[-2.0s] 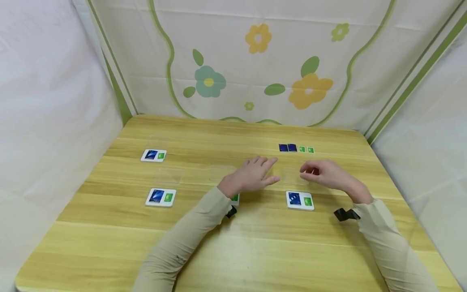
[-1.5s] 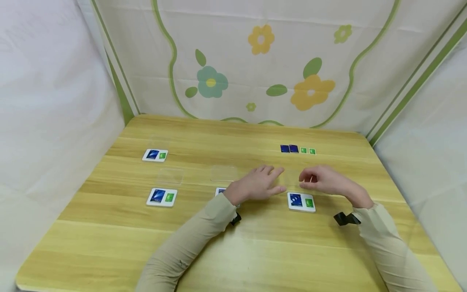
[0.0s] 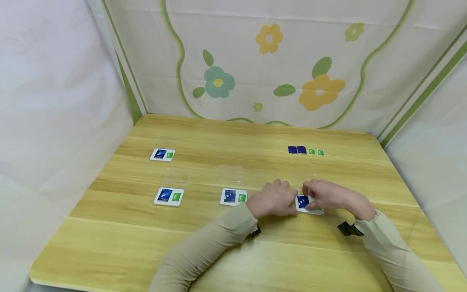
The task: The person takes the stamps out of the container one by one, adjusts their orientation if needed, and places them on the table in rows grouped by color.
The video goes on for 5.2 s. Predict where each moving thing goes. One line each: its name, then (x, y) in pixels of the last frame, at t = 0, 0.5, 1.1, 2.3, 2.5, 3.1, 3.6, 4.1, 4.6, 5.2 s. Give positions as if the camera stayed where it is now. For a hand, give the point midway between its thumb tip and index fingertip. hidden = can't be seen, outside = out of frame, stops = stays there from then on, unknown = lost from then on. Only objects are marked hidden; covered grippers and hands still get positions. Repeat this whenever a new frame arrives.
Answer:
blue stamp: (303, 202) (304, 202) (304, 202) (304, 201) (304, 201) (305, 202) (305, 200) (308, 196) (308, 189) (305, 182)
right hand: (306, 203) (306, 204) (306, 204) (308, 204) (308, 204) (310, 199) (312, 198) (314, 195) (313, 188) (309, 180)

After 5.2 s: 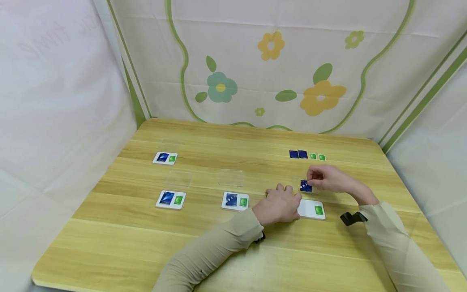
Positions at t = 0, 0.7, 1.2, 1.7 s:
blue stamp: (306, 186) (300, 177) (294, 171) (291, 167)
right hand: (310, 184) (304, 175) (299, 170) (296, 164)

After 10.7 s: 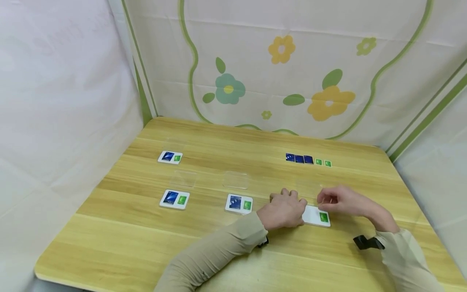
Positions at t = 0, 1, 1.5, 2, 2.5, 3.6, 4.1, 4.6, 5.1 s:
small green stamp: (324, 217) (323, 216) (323, 216) (324, 218) (325, 216) (330, 199) (332, 190) (333, 184) (336, 180)
right hand: (321, 207) (323, 218) (324, 219) (325, 216) (326, 213) (333, 197) (335, 189) (337, 182) (339, 178)

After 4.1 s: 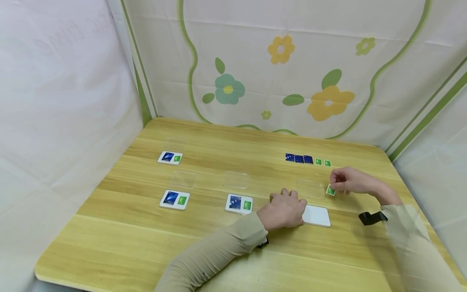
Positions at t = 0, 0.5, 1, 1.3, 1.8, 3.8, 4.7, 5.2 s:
small green stamp: (331, 190) (333, 184) (335, 180) (336, 176) (338, 171) (335, 164) stops
right hand: (335, 188) (337, 182) (339, 177) (339, 174) (340, 168) (337, 163) stops

